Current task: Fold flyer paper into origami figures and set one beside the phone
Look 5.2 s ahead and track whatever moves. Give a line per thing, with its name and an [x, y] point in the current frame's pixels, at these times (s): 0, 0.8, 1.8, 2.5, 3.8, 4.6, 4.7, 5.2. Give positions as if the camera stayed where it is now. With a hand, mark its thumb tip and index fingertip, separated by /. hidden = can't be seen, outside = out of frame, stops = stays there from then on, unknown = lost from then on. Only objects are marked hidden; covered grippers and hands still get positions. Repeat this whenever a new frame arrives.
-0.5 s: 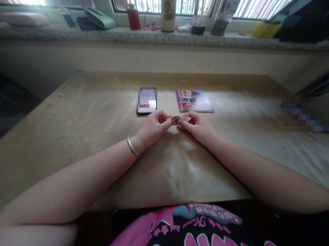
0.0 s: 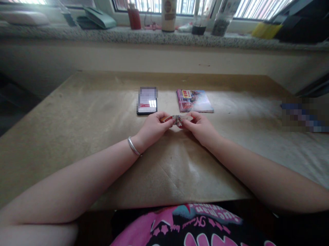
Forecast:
left hand: [179, 120]/[173, 124] [178, 118]/[176, 123] [183, 126]/[176, 122] [180, 122]/[176, 119] [178, 118]/[171, 120] [180, 117]/[174, 122] [180, 119]/[173, 123] [177, 118]/[173, 122]

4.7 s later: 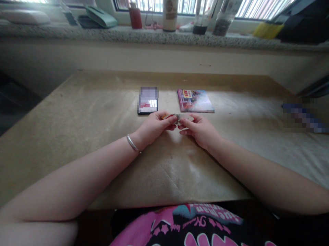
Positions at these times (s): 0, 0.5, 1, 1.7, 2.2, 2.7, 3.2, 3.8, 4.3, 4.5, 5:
folded paper crane: [178, 120] [178, 119] [178, 120] [179, 119] [179, 118] [181, 118] [182, 115] [182, 113] stops
left hand: [181, 118]/[174, 123] [178, 117]/[174, 121] [176, 116]/[172, 123] [177, 115]/[168, 122] [177, 115]/[169, 123] [177, 115]/[169, 123] [174, 112]/[173, 118] [175, 113]/[172, 118] [174, 115]/[174, 117] [173, 118]/[175, 116] [176, 118]/[176, 118]
right hand: [180, 118]/[181, 119] [181, 119]/[180, 119] [183, 119]/[182, 121] [182, 117]/[184, 119] [184, 118]/[184, 118] [181, 116]/[184, 117] [182, 116]/[183, 117] [186, 112]/[187, 111] [193, 110]/[191, 110] [192, 108]/[191, 110] [187, 111]/[193, 113]

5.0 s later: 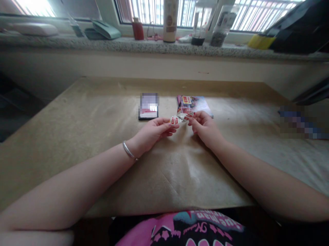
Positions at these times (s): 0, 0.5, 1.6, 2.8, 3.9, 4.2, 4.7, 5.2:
folded paper crane: [181, 118] [180, 111] [167, 102] stops
square printed flyer sheet: [195, 105] [195, 105] [195, 105] [192, 104] [183, 125] [180, 135] [182, 138] [184, 138]
left hand: [176, 125]/[176, 124] [172, 123]/[173, 124] [173, 134]/[175, 135] [173, 133]/[174, 135] [174, 134]/[177, 133] [174, 139]/[179, 129] [172, 154]/[178, 131] [173, 153]/[181, 137]
right hand: [187, 118]/[192, 119] [185, 109]/[191, 114] [181, 107]/[181, 100] [191, 116]/[191, 114] [193, 144]/[189, 146] [192, 152]/[188, 153] [197, 154]/[196, 154] [197, 150]/[198, 151]

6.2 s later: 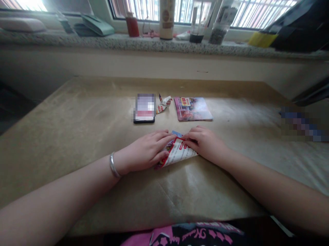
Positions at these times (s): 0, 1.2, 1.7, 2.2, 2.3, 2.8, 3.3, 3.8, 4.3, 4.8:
left hand: [169, 152]/[175, 137] [168, 151]/[175, 142] [170, 157]/[174, 141] [172, 158]/[174, 140] [174, 167]/[173, 140] [169, 160]/[176, 142] stops
right hand: [183, 142]/[181, 140] [179, 134]/[176, 133] [180, 133]/[175, 133] [179, 133]/[174, 132] [179, 134]/[174, 133] [181, 134]/[174, 132] stops

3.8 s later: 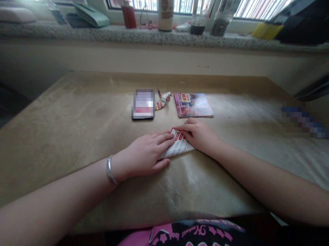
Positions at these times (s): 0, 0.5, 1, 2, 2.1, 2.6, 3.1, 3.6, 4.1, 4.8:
right hand: [181, 130]/[174, 129] [181, 130]/[174, 129] [182, 130]/[174, 128] [184, 156]/[178, 154] [184, 157]/[180, 156] [189, 159]/[183, 159] [199, 154]/[194, 156] [211, 147]/[205, 150] [215, 147]/[211, 150] [198, 147]/[191, 144]

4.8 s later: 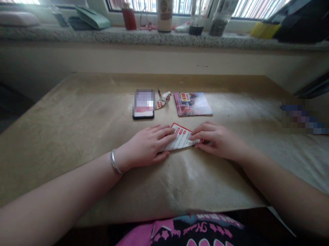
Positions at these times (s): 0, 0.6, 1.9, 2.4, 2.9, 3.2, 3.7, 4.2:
square printed flyer sheet: [179, 137] [179, 130] [178, 130] [177, 130] [177, 131] [177, 131] stops
left hand: [168, 152]/[177, 137] [175, 151]/[181, 140] [153, 141]/[149, 144] [145, 140]/[142, 146] [166, 138]/[168, 134] [163, 139]/[161, 141] [172, 136]/[170, 136] [173, 134]/[168, 137]
right hand: [197, 144]/[190, 141] [189, 144]/[180, 143] [193, 144]/[184, 144] [192, 144]/[184, 144] [190, 142]/[184, 138] [191, 142]/[187, 142] [183, 135]/[182, 136] [184, 135]/[183, 136]

